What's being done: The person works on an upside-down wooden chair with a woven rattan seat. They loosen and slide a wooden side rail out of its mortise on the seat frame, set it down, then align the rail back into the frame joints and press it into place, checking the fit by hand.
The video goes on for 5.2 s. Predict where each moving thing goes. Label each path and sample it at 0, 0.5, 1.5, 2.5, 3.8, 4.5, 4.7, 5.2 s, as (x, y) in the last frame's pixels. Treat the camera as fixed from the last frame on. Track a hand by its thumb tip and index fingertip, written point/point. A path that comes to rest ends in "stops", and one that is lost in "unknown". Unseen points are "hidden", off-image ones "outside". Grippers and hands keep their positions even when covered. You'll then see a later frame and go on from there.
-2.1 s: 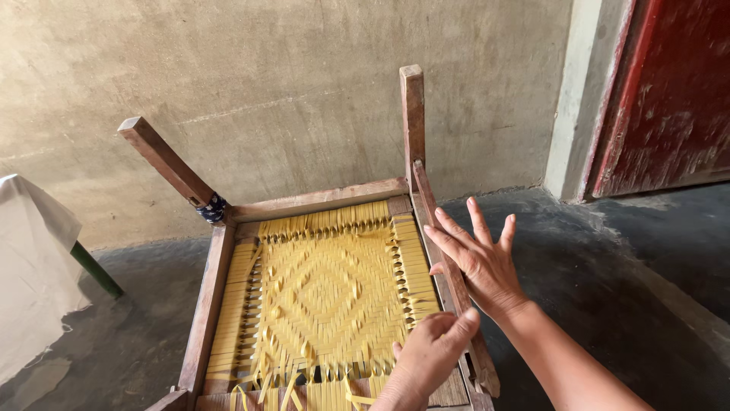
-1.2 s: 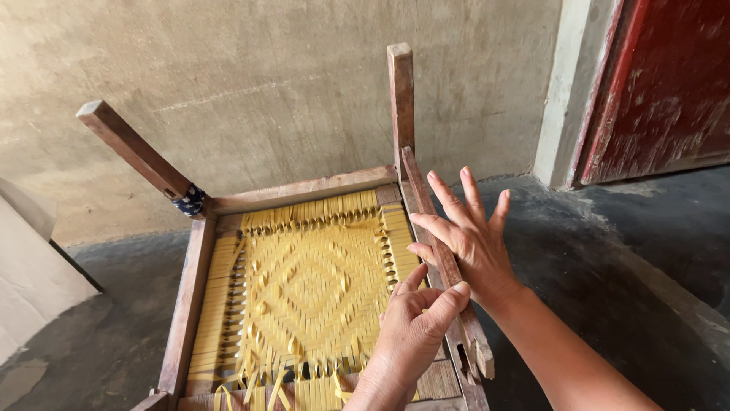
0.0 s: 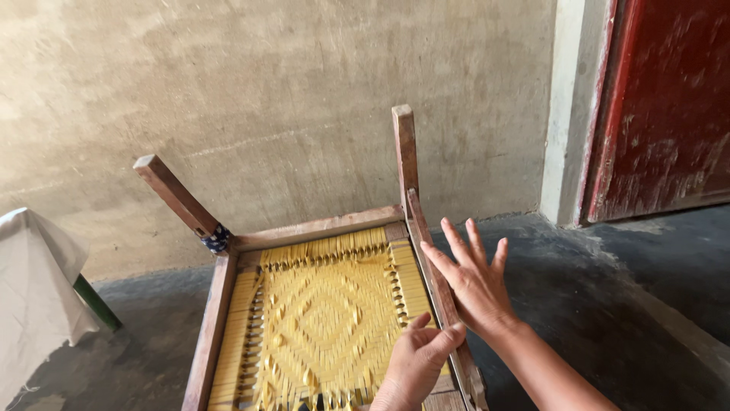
reddish wooden side rail: (443, 297) (441, 289) (448, 274) (446, 277) (459, 278) (455, 279) stops
left hand: (460, 323)/(458, 336) (467, 333)/(466, 346) (390, 140)/(389, 100) (411, 131)/(406, 104) (409, 133)/(408, 104) (419, 312)/(407, 272) (429, 342)/(413, 306) (466, 337)/(431, 300)
right hand: (438, 280)/(422, 243) (451, 258)/(451, 228) (449, 266)/(450, 248) (442, 261)/(445, 243) (443, 236)/(433, 231) (450, 266)/(465, 255) (452, 273)/(449, 253) (455, 278)/(453, 257)

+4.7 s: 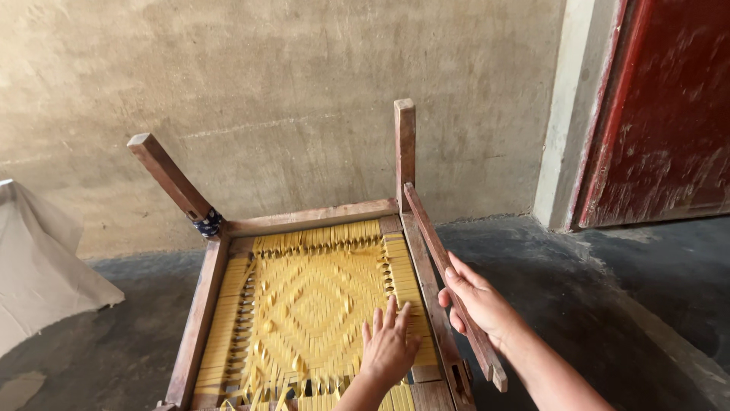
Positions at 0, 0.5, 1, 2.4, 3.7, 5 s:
reddish wooden side rail: (451, 280) (448, 282) (448, 278) (442, 278) (432, 284) (434, 285)
left hand: (419, 338)/(405, 302) (457, 335)/(423, 297) (460, 346)/(425, 304) (458, 348)/(424, 306) (432, 400)/(423, 369) (435, 407)/(430, 378)
right hand: (448, 270)/(445, 251) (450, 275)/(448, 255) (448, 265)/(444, 245) (440, 265)/(435, 247) (454, 317)/(494, 287) (522, 351)/(569, 322)

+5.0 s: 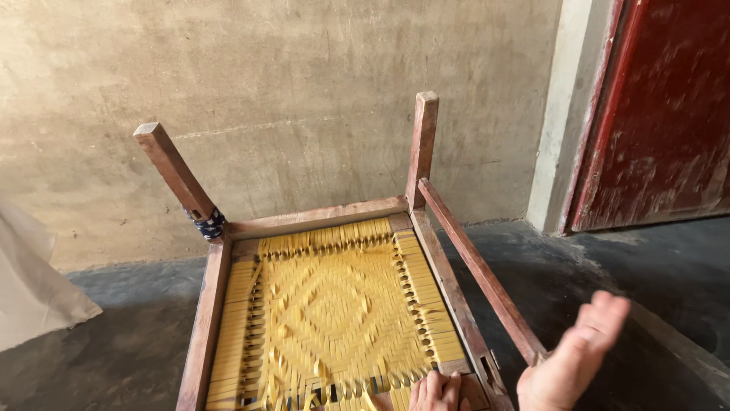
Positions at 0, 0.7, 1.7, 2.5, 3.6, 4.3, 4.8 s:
reddish wooden side rail: (479, 271) (475, 261) (475, 254) (481, 272) (472, 279) (471, 271) (473, 271)
left hand: (463, 401)/(455, 372) (466, 401)/(457, 367) (467, 392)/(457, 361) (462, 407)/(455, 367) outside/(448, 374) outside/(452, 378) outside/(444, 380)
right hand: (586, 330)/(622, 302) (507, 304)/(526, 281) (501, 294)/(513, 266) (498, 306)/(507, 286) (522, 304)/(520, 284) (489, 326)/(493, 316) (496, 327)/(502, 315)

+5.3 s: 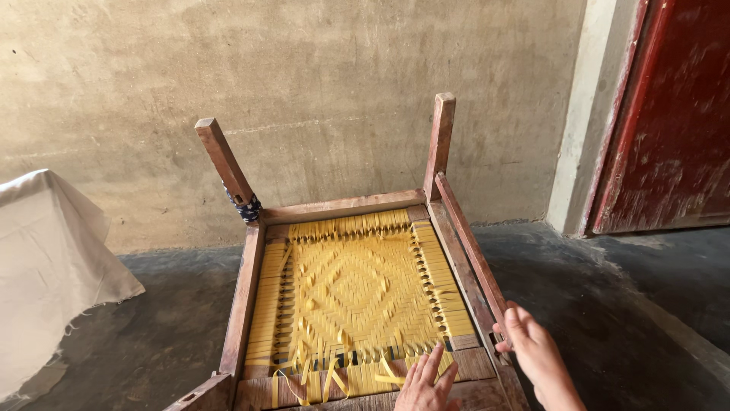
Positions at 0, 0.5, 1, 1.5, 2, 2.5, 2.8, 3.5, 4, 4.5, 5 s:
dark brown wooden rail: hidden hidden hidden hidden outside outside outside outside outside outside (83, 381)
left hand: (459, 403)/(454, 365) (456, 397)/(456, 357) (443, 363)/(440, 320) (393, 375)/(412, 313) outside/(175, 328) outside/(102, 373) outside outside outside outside (46, 398)/(75, 391)
right hand: (510, 312)/(505, 307) (542, 299)/(544, 288) (513, 285)/(517, 267) (457, 278)/(465, 249) (333, 325)/(351, 283) outside/(242, 383) outside outside outside outside (273, 403)/(273, 377)

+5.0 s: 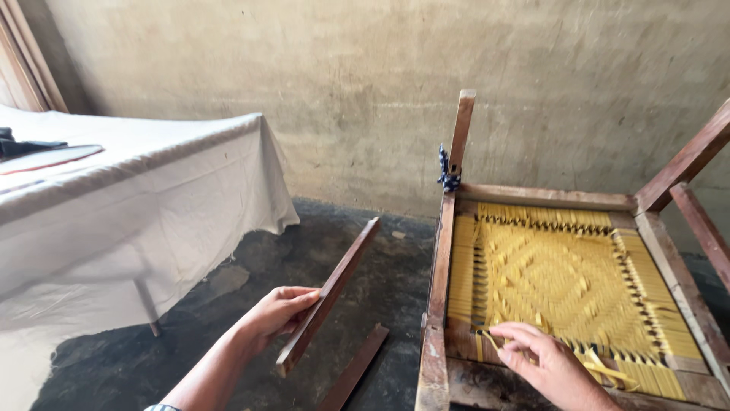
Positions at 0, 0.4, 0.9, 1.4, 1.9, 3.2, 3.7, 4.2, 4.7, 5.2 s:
dark brown wooden rail: (332, 290) (419, 259) (476, 267) (504, 285) (532, 298) (525, 286) (542, 273) (512, 265) (459, 261) (426, 249)
left hand: (317, 295)/(327, 296) (400, 257)/(417, 261) (452, 261)/(470, 270) (502, 280)/(499, 278) (486, 288)/(488, 281) (449, 277)/(462, 312) (404, 248)/(445, 263) (412, 277)/(440, 290) (367, 268)/(405, 277) (323, 275)/(360, 271)
right hand: (502, 356)/(493, 333) (491, 288)/(477, 271) (504, 272)/(482, 268) (516, 264)/(505, 273) (541, 275)/(504, 278) (531, 283)/(526, 291) (523, 272)/(525, 281) (501, 270)/(489, 254) (460, 261)/(456, 254) (415, 252)/(422, 240)

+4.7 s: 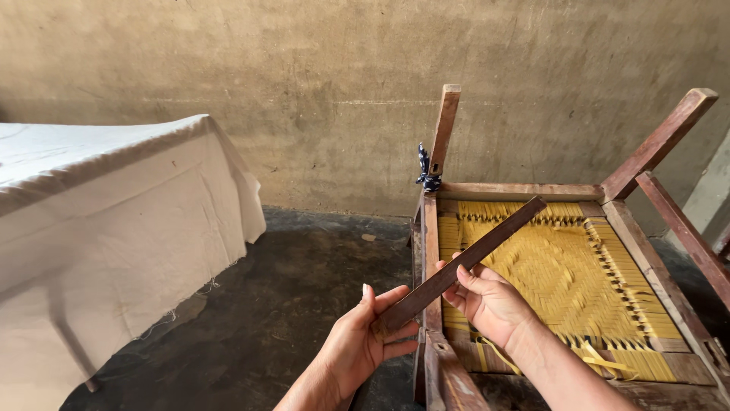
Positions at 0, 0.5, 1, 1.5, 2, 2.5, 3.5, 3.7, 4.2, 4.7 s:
dark brown wooden rail: (460, 266) (422, 256) (421, 252) (472, 260) (511, 273) (488, 285) (485, 244) (477, 256) (451, 262) (464, 240)
left hand: (367, 286)/(407, 291) (316, 298)/(355, 288) (307, 294)/(313, 279) (323, 238)/(327, 232) (380, 197)/(374, 192) (385, 211)/(370, 209) (379, 275)/(383, 270) (401, 298)/(403, 290) (427, 313)/(427, 303) (425, 333)/(426, 323)
right hand: (462, 266)/(455, 259) (415, 262)/(418, 247) (461, 239)/(455, 237) (560, 286)/(526, 270) (611, 284)/(553, 283) (537, 312)/(503, 303) (499, 246)/(470, 247) (474, 254)/(464, 259) (449, 264)/(443, 264) (457, 258)/(452, 250)

